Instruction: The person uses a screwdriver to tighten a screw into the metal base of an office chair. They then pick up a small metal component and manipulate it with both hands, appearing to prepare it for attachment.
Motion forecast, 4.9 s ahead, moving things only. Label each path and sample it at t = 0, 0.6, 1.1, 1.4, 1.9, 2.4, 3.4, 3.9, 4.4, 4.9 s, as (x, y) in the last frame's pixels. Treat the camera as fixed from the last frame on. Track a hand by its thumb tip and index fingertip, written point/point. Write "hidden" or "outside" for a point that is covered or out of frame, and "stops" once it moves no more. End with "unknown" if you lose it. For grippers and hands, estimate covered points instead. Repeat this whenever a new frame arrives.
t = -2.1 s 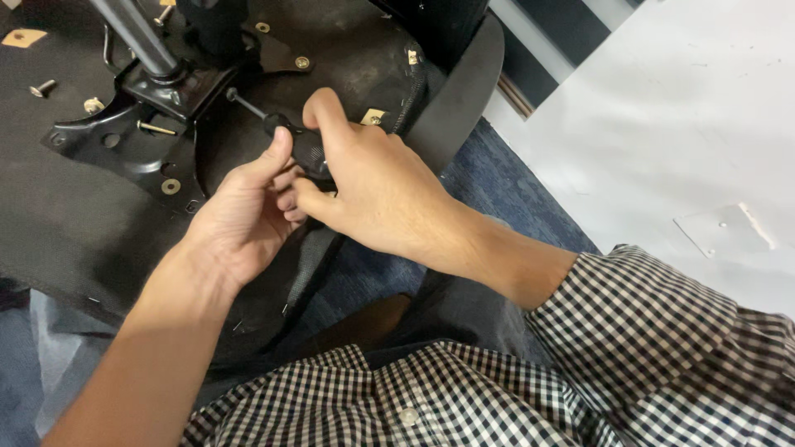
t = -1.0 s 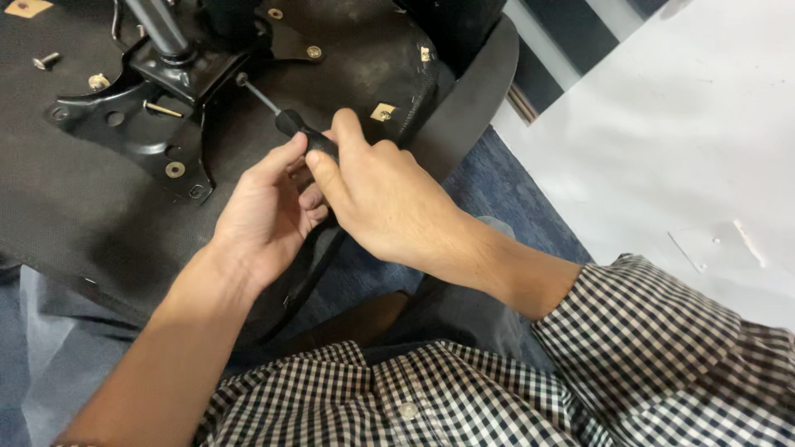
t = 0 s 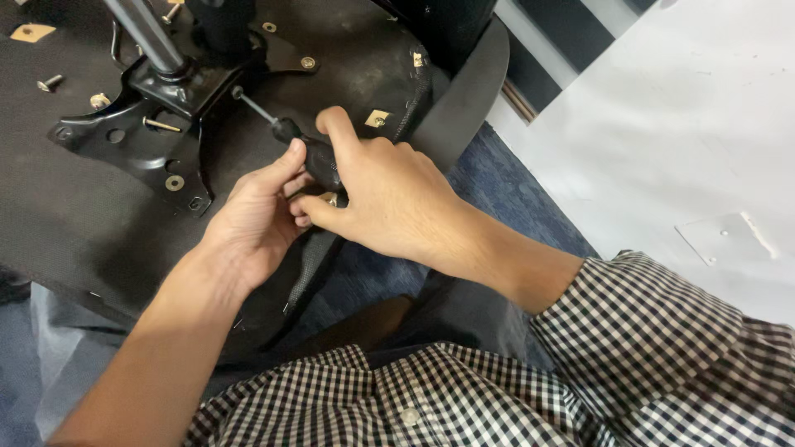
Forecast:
black-handled screwdriver: (302, 140) (298, 139) (295, 126) (297, 138) (297, 119) (297, 125) (292, 130) (289, 128) (298, 123) (296, 128)
left hand: (299, 135)/(297, 175) (285, 132)/(296, 172) (293, 139)/(294, 166) (290, 130)/(298, 179) (284, 128)/(298, 160) (282, 122)/(297, 143) (283, 118)/(299, 154) (272, 111)/(274, 171) (273, 124)/(294, 151) (279, 120)/(295, 155)
right hand: (308, 206)/(337, 142) (305, 175)/(334, 145) (309, 160)/(341, 142) (302, 178)/(330, 144) (297, 141)/(332, 116) (293, 145)/(320, 124) (297, 174)/(309, 114) (294, 164)/(317, 129) (310, 155)/(339, 128) (300, 166)/(330, 121)

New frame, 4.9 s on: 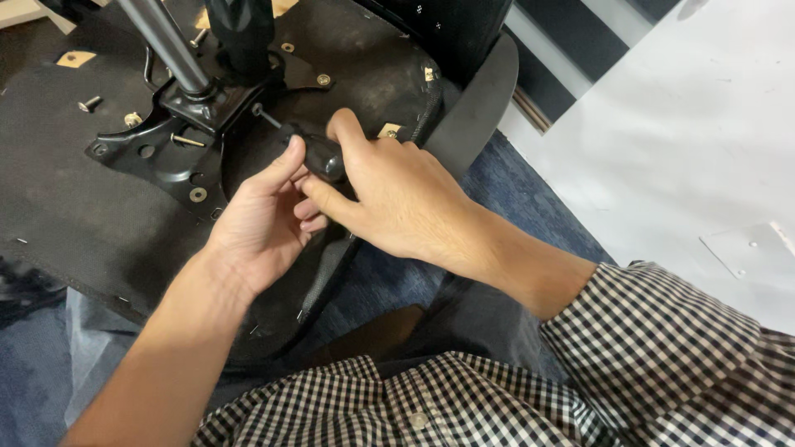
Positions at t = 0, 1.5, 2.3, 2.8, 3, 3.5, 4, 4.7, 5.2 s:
left hand: (291, 137)/(306, 170) (278, 136)/(296, 176) (288, 149)/(305, 174) (294, 138)/(299, 176) (299, 138)/(305, 172) (307, 138)/(311, 172) (311, 143)/(316, 179) (306, 164)/(317, 184) (311, 147)/(315, 171)
right hand: (310, 180)/(339, 137) (302, 178)/(334, 141) (313, 162)/(339, 140) (303, 168)/(334, 137) (313, 201)/(320, 137) (320, 176)/(335, 132) (321, 191)/(347, 152) (327, 176)/(357, 166) (324, 173)/(358, 151)

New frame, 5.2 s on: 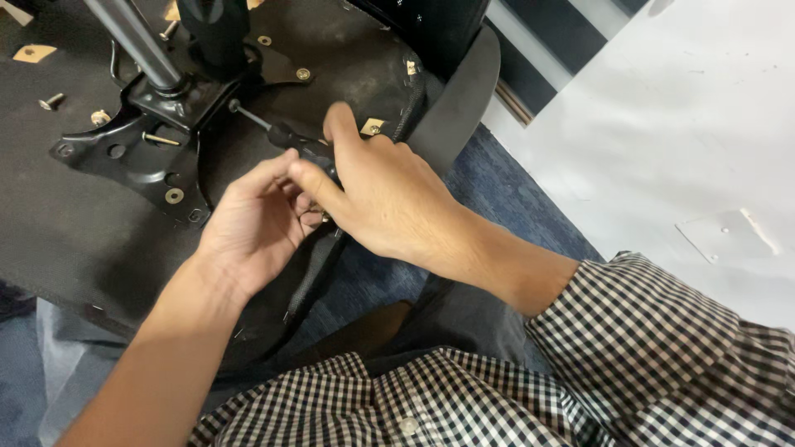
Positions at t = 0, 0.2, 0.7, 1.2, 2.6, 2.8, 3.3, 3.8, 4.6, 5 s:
black-handled screwdriver: (294, 142) (295, 147) (291, 145) (295, 134) (296, 159) (301, 170) (298, 151) (292, 144) stops
left hand: (288, 145)/(294, 170) (282, 135)/(293, 173) (276, 142)/(297, 169) (296, 128)/(291, 173) (290, 133)/(302, 166) (294, 139)/(307, 174) (291, 135)/(292, 176) stops
right hand: (302, 172)/(338, 148) (310, 181)/(332, 148) (313, 177)/(342, 164) (293, 164)/(339, 155) (291, 197)/(323, 155) (292, 208)/(313, 155) (297, 205)/(319, 137) (306, 199)/(316, 141) (292, 176)/(327, 134) (296, 173)/(326, 140)

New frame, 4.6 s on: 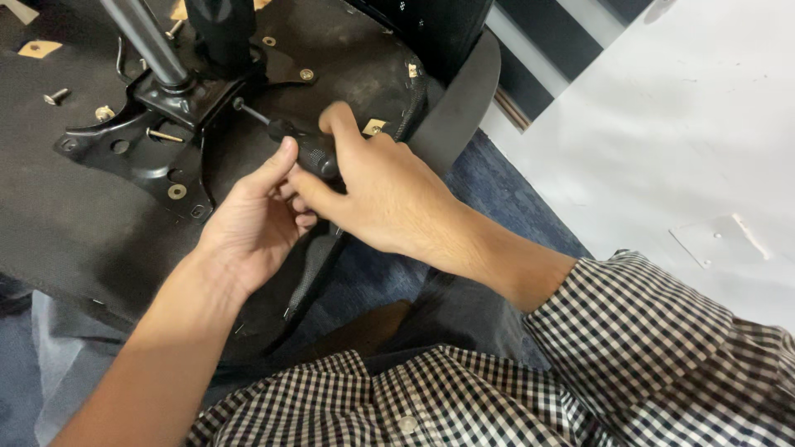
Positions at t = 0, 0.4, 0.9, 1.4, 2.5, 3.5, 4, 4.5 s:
left hand: (288, 129)/(291, 170) (292, 130)/(294, 172) (287, 143)/(305, 163) (308, 155)/(316, 169) (291, 116)/(303, 167) (286, 132)/(309, 165) (280, 129)/(308, 146) (274, 126)/(300, 150)
right hand: (298, 173)/(333, 132) (302, 170)/(332, 138) (303, 190)/(339, 152) (323, 153)/(340, 143) (312, 182)/(343, 150) (315, 178)/(333, 135) (305, 182)/(331, 145) (300, 169)/(342, 167)

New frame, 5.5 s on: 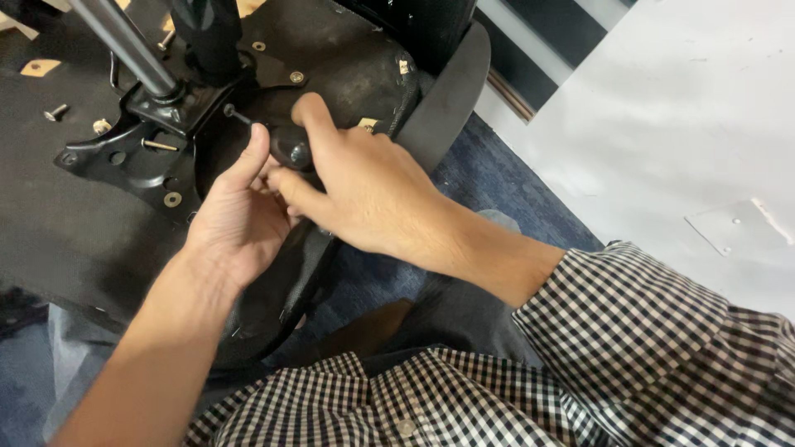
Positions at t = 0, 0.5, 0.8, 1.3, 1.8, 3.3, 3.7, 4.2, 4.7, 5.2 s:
black-handled screwdriver: (277, 138) (285, 135) (283, 136) (275, 144) (277, 130) (292, 149) (290, 160) (286, 152) (281, 145) (285, 150)
left hand: (256, 122)/(275, 160) (268, 115)/(279, 163) (265, 126)/(272, 167) (249, 144)/(288, 159) (250, 138)/(297, 150) (279, 128)/(282, 180) (279, 132)/(289, 172) (267, 130)/(286, 173) (263, 129)/(283, 169) (269, 133)/(286, 170)
right hand: (278, 173)/(306, 136) (289, 163)/(320, 126) (288, 165)/(300, 111) (276, 174)/(318, 151) (284, 154)/(309, 129) (284, 173)/(324, 152) (281, 177)/(325, 169) (282, 195)/(305, 137) (277, 195)/(286, 125) (274, 186)/(297, 127)

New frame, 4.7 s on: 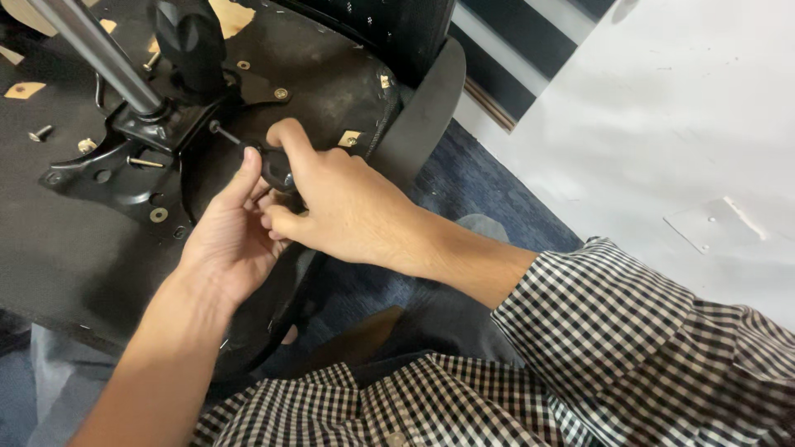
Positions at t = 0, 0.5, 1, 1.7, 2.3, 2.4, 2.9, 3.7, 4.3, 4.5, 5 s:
left hand: (249, 145)/(270, 182) (255, 148)/(272, 183) (239, 150)/(274, 181) (255, 148)/(274, 184) (249, 155)/(276, 185) (251, 147)/(256, 199) (239, 146)/(268, 183) (245, 146)/(261, 189) (247, 150)/(273, 185) (247, 160)/(262, 190) (258, 157)/(267, 191)
right hand: (262, 208)/(270, 140) (259, 199)/(281, 142) (256, 197)/(287, 163) (263, 179)/(310, 165) (249, 193)/(283, 150) (256, 196)/(286, 161) (262, 195)/(286, 154) (259, 185)/(296, 147) (259, 190)/(273, 146) (267, 182)/(303, 164) (268, 173)/(301, 146)

